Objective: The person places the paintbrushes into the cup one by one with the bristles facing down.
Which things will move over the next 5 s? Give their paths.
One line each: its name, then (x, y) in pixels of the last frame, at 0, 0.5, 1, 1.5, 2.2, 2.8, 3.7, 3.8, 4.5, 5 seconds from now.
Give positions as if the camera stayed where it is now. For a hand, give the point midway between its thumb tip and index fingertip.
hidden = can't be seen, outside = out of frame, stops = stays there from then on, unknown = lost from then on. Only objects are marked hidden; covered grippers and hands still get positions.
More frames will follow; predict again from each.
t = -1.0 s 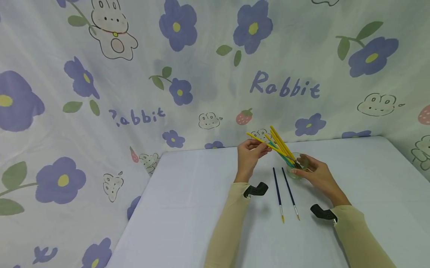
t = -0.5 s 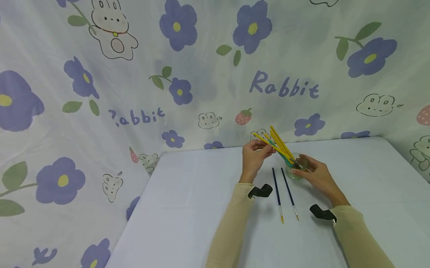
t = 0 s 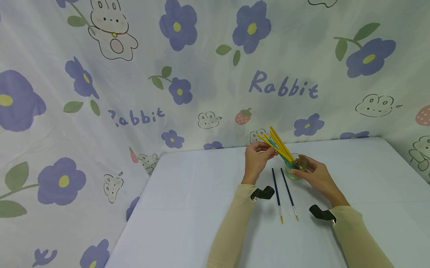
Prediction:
dark blue paintbrush with wider bristles: (277, 195) (277, 195) (277, 195) (277, 195) (277, 195) (277, 195) (270, 193) (270, 193) (269, 187) (271, 184)
left hand: (268, 147) (269, 148) (266, 145) (259, 153) (262, 169) (266, 176) (267, 183) (266, 183) (263, 177) (262, 173)

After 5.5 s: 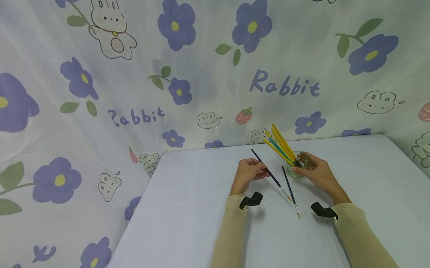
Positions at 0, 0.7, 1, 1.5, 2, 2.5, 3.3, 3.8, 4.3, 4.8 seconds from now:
dark blue paintbrush with wider bristles: (271, 175) (271, 165) (271, 160) (272, 150) (274, 146) (278, 146) (282, 147) (283, 152) stops
left hand: (259, 167) (258, 160) (258, 155) (259, 147) (262, 142) (266, 141) (271, 144) (270, 146) (262, 150) (266, 166)

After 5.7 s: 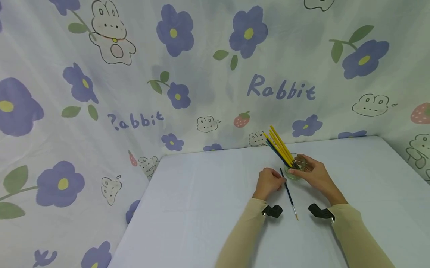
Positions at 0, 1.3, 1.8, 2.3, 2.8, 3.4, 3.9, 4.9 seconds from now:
dark blue paintbrush with fine bristles: (289, 194) (274, 195) (273, 187) (271, 177) (269, 167) (270, 155) (271, 149) (278, 151)
left hand: (278, 181) (270, 185) (263, 174) (257, 169) (255, 161) (255, 150) (257, 145) (267, 146)

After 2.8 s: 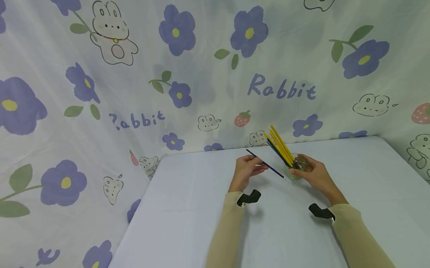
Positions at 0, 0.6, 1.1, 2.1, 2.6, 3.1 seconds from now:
dark blue paintbrush with fine bristles: (269, 167) (270, 154) (271, 148) (279, 151) (281, 153) (281, 154)
left hand: (256, 160) (256, 149) (258, 144) (267, 146) (270, 148) (266, 150)

